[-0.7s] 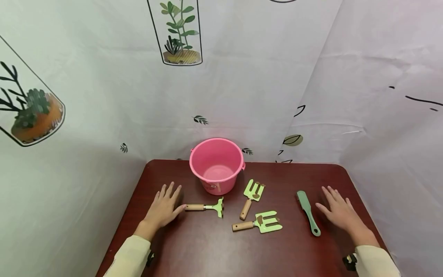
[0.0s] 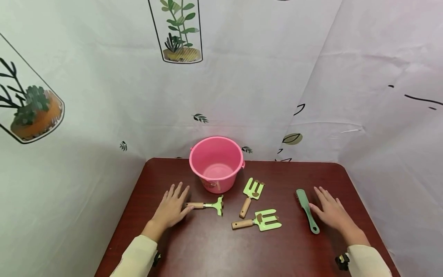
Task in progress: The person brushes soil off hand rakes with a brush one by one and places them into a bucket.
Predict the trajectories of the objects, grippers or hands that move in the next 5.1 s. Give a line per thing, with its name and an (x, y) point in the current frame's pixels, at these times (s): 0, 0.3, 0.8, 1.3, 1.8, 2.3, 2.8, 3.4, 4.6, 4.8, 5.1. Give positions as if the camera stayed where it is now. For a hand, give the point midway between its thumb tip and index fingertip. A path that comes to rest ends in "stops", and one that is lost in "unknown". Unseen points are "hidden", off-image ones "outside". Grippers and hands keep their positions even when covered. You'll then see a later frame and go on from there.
green scrub brush: (307, 210) (307, 210) (307, 210) (306, 208) (305, 206) (303, 202) (301, 197) (301, 191) (308, 181) stops
left hand: (186, 198) (191, 199) (199, 199) (204, 201) (209, 203) (214, 206) (213, 207) (205, 207) (200, 206) stops
right hand: (312, 199) (308, 201) (305, 202) (304, 206) (305, 208) (303, 204) (301, 199) (302, 192) (309, 182) stops

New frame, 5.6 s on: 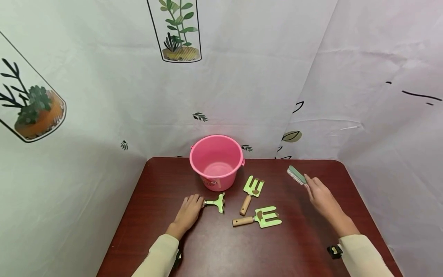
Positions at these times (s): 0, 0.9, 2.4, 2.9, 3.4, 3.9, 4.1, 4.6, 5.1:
green scrub brush: (303, 180) (300, 183) (282, 181) (280, 179) (277, 178) (275, 179) (275, 180) (276, 180) (278, 182)
small green hand rake with wooden handle: (209, 202) (218, 198) (231, 181) (236, 178) (238, 174) (240, 173) stops
left hand: (199, 205) (209, 200) (221, 183) (226, 179) (228, 174) stops
right hand: (305, 182) (300, 185) (281, 182) (278, 180) (274, 179) (272, 180) (271, 181) (274, 182) (276, 183)

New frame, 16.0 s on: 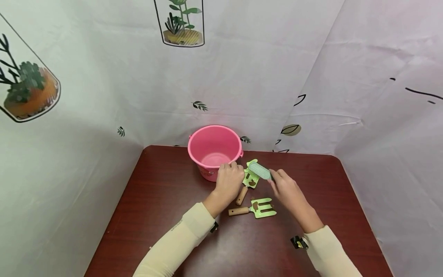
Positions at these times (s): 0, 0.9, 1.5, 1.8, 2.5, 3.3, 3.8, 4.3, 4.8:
green scrub brush: (269, 176) (273, 176) (275, 175) (276, 176) (278, 176) (280, 175) (282, 175) (270, 177) (274, 176)
right hand: (268, 177) (273, 178) (275, 177) (276, 178) (277, 178) (280, 176) (281, 176) (270, 179) (274, 178)

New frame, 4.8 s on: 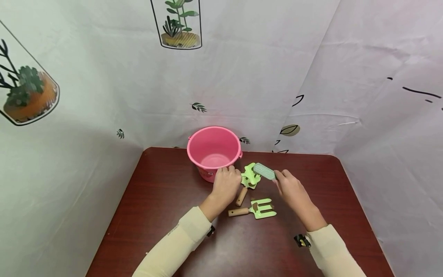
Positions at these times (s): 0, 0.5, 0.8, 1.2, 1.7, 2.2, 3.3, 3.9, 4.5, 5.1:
green scrub brush: (273, 176) (274, 176) (276, 175) (282, 175) (272, 174) (270, 176) (279, 173) (264, 179) (270, 176) (274, 175)
right hand: (273, 178) (274, 178) (276, 176) (282, 177) (272, 176) (269, 178) (278, 175) (264, 180) (270, 178) (274, 177)

